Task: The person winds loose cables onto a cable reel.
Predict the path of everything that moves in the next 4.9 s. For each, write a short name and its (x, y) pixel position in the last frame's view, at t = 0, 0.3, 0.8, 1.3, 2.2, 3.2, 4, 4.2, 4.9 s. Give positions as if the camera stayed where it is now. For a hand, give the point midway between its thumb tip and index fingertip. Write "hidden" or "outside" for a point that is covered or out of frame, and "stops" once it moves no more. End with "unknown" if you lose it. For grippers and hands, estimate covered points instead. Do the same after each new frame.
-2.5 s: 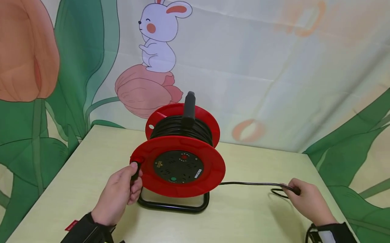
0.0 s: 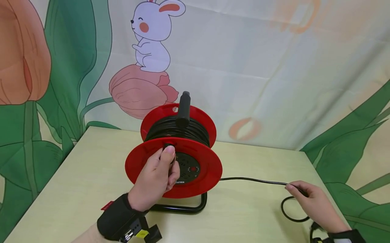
black power cable with plug: (277, 183) (274, 184) (269, 184) (263, 185) (254, 185) (250, 183) (296, 176) (293, 176) (282, 174)
left hand: (173, 156) (179, 155) (192, 159) (201, 163) (213, 171) (207, 190) (203, 193) (202, 193) (183, 198)
right hand: (271, 178) (269, 179) (263, 180) (257, 180) (247, 182) (243, 181) (314, 182) (308, 181) (291, 174)

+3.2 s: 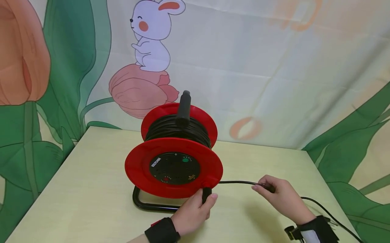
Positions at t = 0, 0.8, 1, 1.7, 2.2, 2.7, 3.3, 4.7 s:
black power cable with plug: (251, 183) (298, 176) (295, 176) (284, 174) (276, 182) (265, 182) (251, 179) (285, 198)
left hand: (208, 190) (204, 193) (202, 193) (184, 199) (176, 198) (162, 195) (143, 185) (137, 180)
right hand: (244, 181) (316, 182) (310, 181) (293, 174) (282, 181) (266, 181) (247, 177) (297, 194)

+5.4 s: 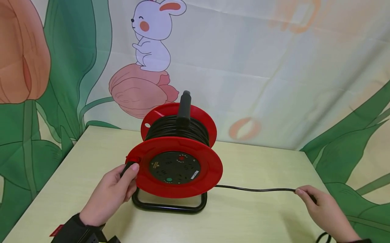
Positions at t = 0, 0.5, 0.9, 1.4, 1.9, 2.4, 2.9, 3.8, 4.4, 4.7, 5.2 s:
black power cable with plug: (271, 190) (260, 190) (251, 191) (245, 189) (246, 193) (277, 196) (274, 191) (268, 190) (265, 190) (263, 189) (260, 187)
left hand: (139, 168) (148, 159) (158, 154) (176, 156) (183, 156) (183, 156) (183, 157) (201, 162) (211, 169) (213, 172) (214, 181)
right hand: (279, 183) (266, 183) (255, 185) (243, 184) (245, 188) (303, 195) (300, 191) (290, 188) (279, 187) (274, 186) (262, 183)

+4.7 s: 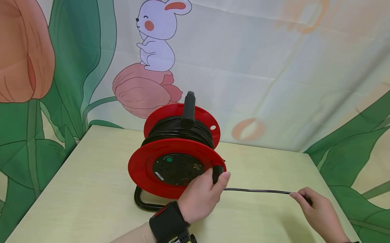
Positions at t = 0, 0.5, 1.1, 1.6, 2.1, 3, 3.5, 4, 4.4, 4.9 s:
black power cable with plug: (267, 191) (263, 189) (247, 186) (247, 184) (276, 179) (267, 187) (259, 189) (259, 189) (261, 187) (256, 186)
left hand: (217, 173) (218, 183) (212, 191) (208, 194) (207, 194) (194, 200) (183, 199) (172, 195) (164, 193) (151, 190)
right hand: (278, 188) (266, 185) (251, 182) (250, 181) (288, 178) (277, 184) (268, 186) (266, 186) (266, 187) (261, 186)

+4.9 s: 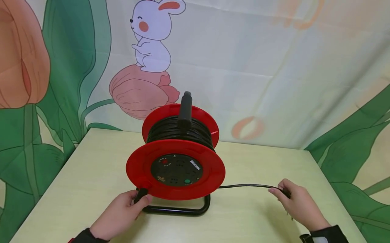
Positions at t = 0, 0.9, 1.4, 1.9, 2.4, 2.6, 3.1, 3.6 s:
black power cable with plug: (255, 185) (237, 188) (226, 188) (174, 128) stops
left hand: (151, 191) (140, 173) (147, 164) (165, 155) (170, 157) (170, 157) (177, 158) (201, 166)
right hand: (261, 184) (235, 182) (221, 182) (204, 181) (198, 181) (198, 180) stops

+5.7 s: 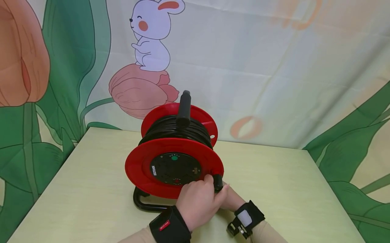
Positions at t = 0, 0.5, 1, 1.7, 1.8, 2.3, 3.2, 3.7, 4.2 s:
red cable reel: (177, 158) (177, 157) (178, 157) (177, 158) (178, 157) (178, 151) (178, 146) (177, 146) hidden
left hand: (211, 182) (206, 191) (198, 195) (184, 199) (183, 199) (172, 193) (164, 187) (160, 185) unknown
right hand: (199, 181) (198, 180) (196, 178) (196, 179) (195, 179) (196, 172) stops

